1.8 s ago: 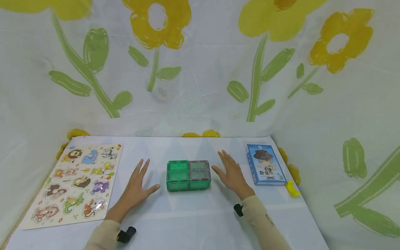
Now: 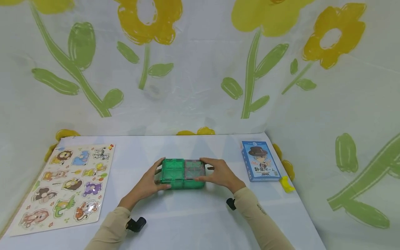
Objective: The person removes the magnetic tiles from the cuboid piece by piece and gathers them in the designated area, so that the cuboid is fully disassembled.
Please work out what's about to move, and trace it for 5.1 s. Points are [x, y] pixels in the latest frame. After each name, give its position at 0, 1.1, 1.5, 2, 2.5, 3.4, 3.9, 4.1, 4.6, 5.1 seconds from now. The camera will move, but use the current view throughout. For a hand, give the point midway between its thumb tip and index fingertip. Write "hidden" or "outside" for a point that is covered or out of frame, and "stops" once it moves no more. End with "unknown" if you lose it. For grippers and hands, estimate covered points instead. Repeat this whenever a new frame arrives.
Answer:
pink square magnetic tile: [194, 169] [195, 169] [194, 161] [196, 155] [195, 155] [195, 152] [207, 141] [216, 142] [222, 149] [222, 149]
right hand: [197, 170] [197, 169] [199, 159] [199, 160] [199, 161] [199, 158] [208, 148] [218, 147] [226, 153] [228, 152]

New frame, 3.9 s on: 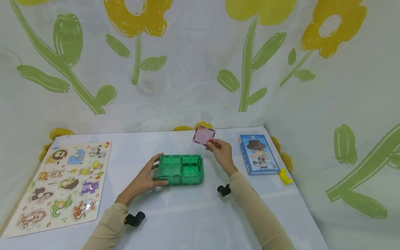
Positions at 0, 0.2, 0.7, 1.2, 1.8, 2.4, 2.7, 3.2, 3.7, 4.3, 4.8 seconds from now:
pink square magnetic tile: [204, 136] [213, 137] [220, 144] stops
right hand: [205, 144] [216, 142] [224, 148] [226, 147] [226, 145] [214, 146] [200, 151] [193, 163] [193, 163] [197, 164] [199, 164]

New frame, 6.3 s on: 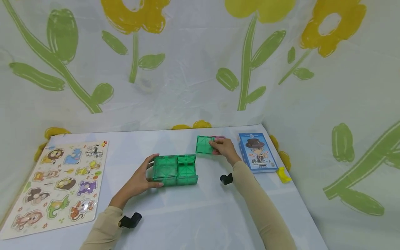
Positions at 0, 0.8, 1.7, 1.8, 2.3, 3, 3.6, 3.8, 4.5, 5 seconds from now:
right hand: [209, 144] [205, 139] [206, 137] [203, 138] [186, 148] [181, 164] [181, 164] [181, 165] [182, 165] [182, 161]

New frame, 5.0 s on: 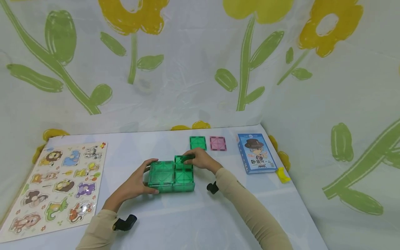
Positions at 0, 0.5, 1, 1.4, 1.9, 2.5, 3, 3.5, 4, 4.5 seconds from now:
green square magnetic tile: [183, 162] [183, 162] [181, 156] [181, 152] [176, 145] stops
right hand: [181, 162] [181, 160] [180, 152] [182, 146] [180, 140] [180, 139] [182, 139] [182, 148] [187, 170] [182, 190]

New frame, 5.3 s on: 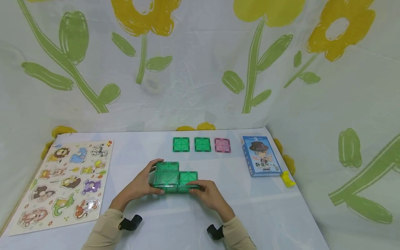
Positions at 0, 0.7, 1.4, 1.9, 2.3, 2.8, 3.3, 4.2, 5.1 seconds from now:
green square magnetic tile: [188, 189] [190, 193] [217, 169] [223, 164] stops
right hand: [186, 189] [188, 193] [219, 162] [226, 157] [226, 157] [227, 156] [227, 157] [204, 166] [186, 182]

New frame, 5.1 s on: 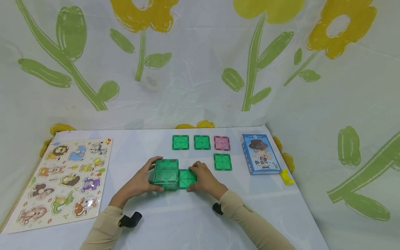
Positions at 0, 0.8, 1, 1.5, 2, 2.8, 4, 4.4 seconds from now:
green square magnetic tile: [188, 179] [187, 179] [188, 179] [187, 178] [189, 177] [204, 161] stops
right hand: [186, 180] [185, 180] [186, 180] [186, 180] [189, 173] [204, 153] stops

